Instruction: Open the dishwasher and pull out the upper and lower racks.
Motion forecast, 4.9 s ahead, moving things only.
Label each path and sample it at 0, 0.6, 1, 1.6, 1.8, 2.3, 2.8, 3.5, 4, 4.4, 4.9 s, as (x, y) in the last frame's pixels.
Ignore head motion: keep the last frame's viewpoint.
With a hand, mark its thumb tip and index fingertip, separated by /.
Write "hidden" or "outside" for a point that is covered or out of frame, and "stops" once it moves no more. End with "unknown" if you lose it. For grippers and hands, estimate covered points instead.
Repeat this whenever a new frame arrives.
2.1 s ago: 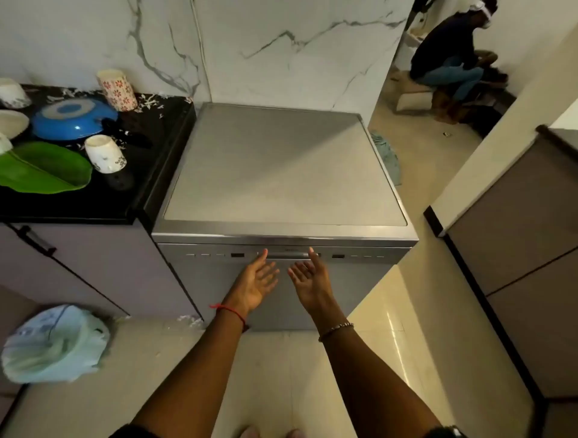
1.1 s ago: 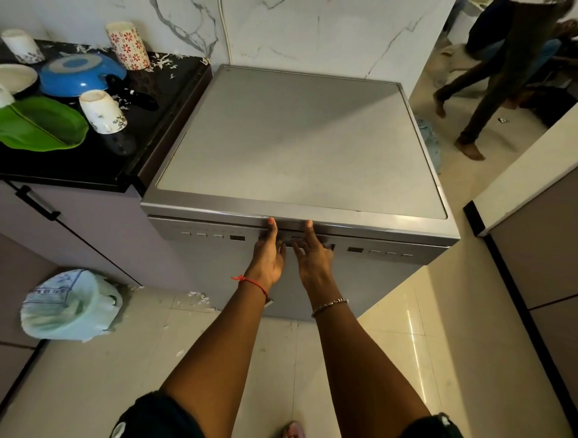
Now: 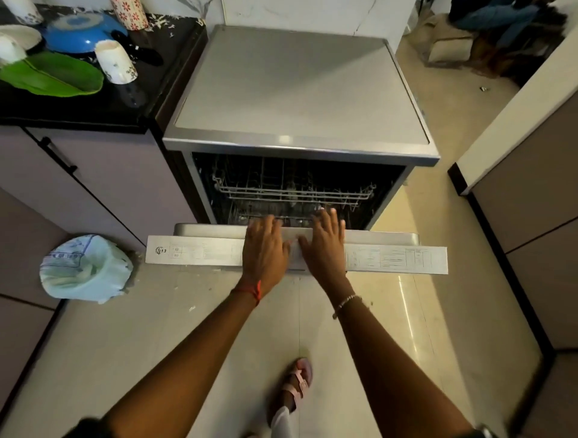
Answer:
stainless steel dishwasher door: (296, 253) (292, 304) (285, 324) (283, 334) (284, 332) (284, 324) (287, 330) stops
lower wire dishwasher rack: (287, 215) (287, 215) (287, 215) (287, 215) (287, 215) (287, 215) (287, 215) (288, 218) (288, 222) (288, 249) (285, 302)
left hand: (290, 235)/(279, 216) (278, 318)/(277, 318) (270, 384)/(272, 374) (270, 427)/(269, 421) (267, 434)/(270, 428) outside/(268, 425) (273, 340)/(274, 331) (286, 240)/(284, 221) (281, 249)/(284, 237) (277, 297)/(278, 299) (272, 373)/(279, 372)
right hand: (300, 233)/(314, 210) (299, 315)/(305, 322) (292, 378)/(293, 374) (284, 421)/(283, 417) (288, 435)/(288, 433) outside/(285, 432) (286, 333)/(287, 335) (292, 233)/(291, 225) (292, 246)/(290, 241) (292, 295)/(290, 294) (292, 374)/(289, 373)

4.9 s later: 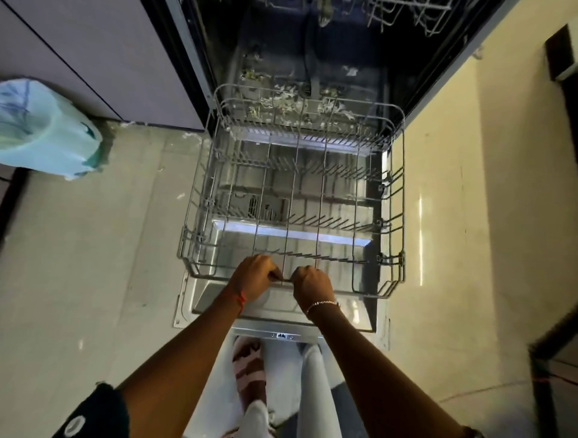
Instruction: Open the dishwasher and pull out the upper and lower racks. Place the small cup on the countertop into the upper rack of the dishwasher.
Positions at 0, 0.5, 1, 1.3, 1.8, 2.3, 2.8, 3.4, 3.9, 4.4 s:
upper wire dishwasher rack: (379, 9) (379, 9) outside outside (325, 18) (318, 100) (312, 117) (302, 106) stops
left hand: (272, 271)/(283, 271) (292, 142)/(301, 131) outside outside (295, 100)/(316, 91) (294, 221)/(313, 213) (292, 271)/(303, 257) unknown
right hand: (300, 275)/(296, 273) (323, 149)/(320, 155) (347, 3)/outside outside (336, 88)/(336, 99) (332, 226)/(332, 237) (327, 270)/(329, 273) unknown

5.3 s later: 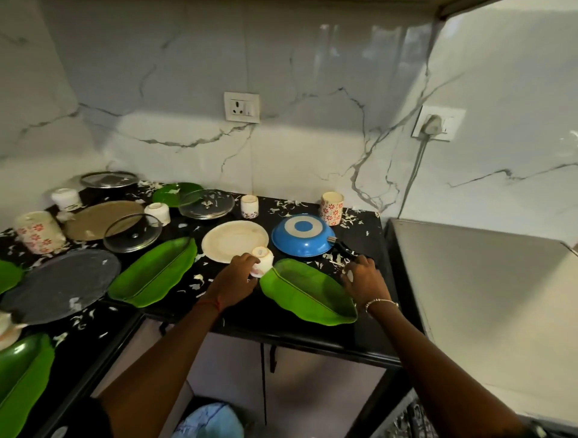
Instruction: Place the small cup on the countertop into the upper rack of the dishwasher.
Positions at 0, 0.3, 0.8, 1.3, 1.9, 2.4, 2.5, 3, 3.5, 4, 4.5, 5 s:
white cup with black floral pattern: (351, 275) (357, 284) (360, 287) (394, 294) outside outside outside outside outside outside outside outside
small white cup with tan base ring: (261, 261) (263, 265) (262, 264) (307, 243) (518, 394) outside outside outside outside outside outside outside
left hand: (252, 280)/(256, 264) (258, 267)/(266, 245) (258, 264)/(267, 244) (303, 247)/(312, 225) (534, 430)/(555, 393) outside outside outside outside outside outside outside
right hand: (343, 273)/(346, 271) (350, 281)/(351, 261) (348, 283)/(354, 266) (382, 291)/(394, 276) outside outside outside outside outside outside outside outside

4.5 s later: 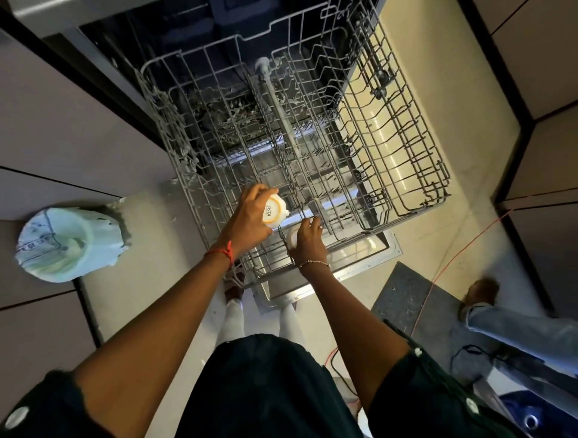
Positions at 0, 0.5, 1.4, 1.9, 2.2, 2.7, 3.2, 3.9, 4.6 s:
small white cup with tan base ring: (274, 210) (274, 213) (274, 213) (272, 215) (272, 216) (273, 217) (277, 206) (290, 211) (289, 214)
left hand: (269, 227)/(275, 190) (271, 227)/(275, 192) (272, 228)/(275, 193) (270, 230)/(274, 195) (270, 231)/(273, 196) (269, 232)/(274, 195) (283, 219)/(269, 166) (232, 239)/(229, 197) (229, 242)/(229, 202)
right hand: (288, 248)/(305, 219) (286, 248)/(309, 223) (288, 253)/(307, 223) (299, 249)/(299, 225) (305, 241)/(295, 223) (295, 254)/(299, 219) (279, 226)/(278, 190) (288, 226)/(295, 196) (289, 223)/(293, 194)

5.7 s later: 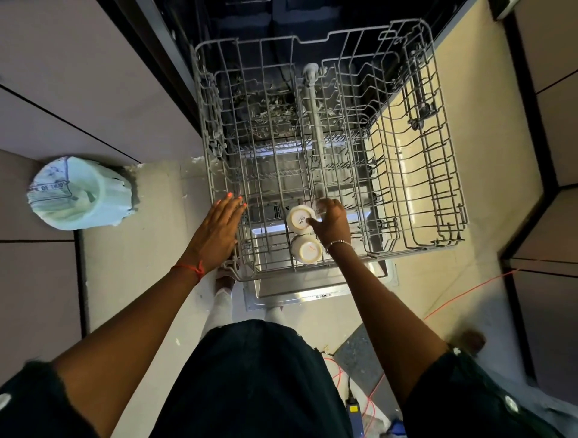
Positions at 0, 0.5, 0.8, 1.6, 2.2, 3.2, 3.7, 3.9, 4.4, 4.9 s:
left hand: (228, 248)/(238, 208) (229, 249)/(238, 210) (230, 248)/(239, 209) (223, 221)/(219, 182) outside outside outside unknown
right hand: (308, 223)/(319, 206) (302, 256)/(313, 233) (307, 253)/(310, 227) (282, 207)/(295, 195) outside outside outside outside outside outside

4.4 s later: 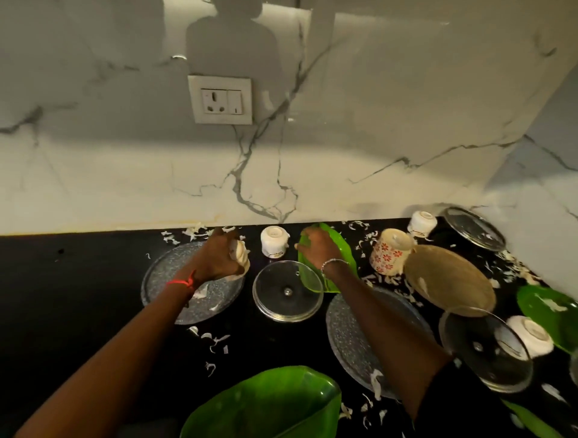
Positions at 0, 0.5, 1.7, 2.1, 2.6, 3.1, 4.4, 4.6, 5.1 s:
small cream cup with orange print: (238, 258) (224, 250) (349, 357) outside hidden hidden hidden hidden hidden
small white cup with dark print: (275, 241) (271, 241) (389, 357) outside hidden hidden hidden hidden hidden
left hand: (247, 271)/(239, 244) (232, 263)/(222, 233) (356, 365)/(343, 308) outside outside unknown
right hand: (295, 245)/(301, 234) (267, 250)/(272, 224) (368, 374)/(404, 326) outside unknown

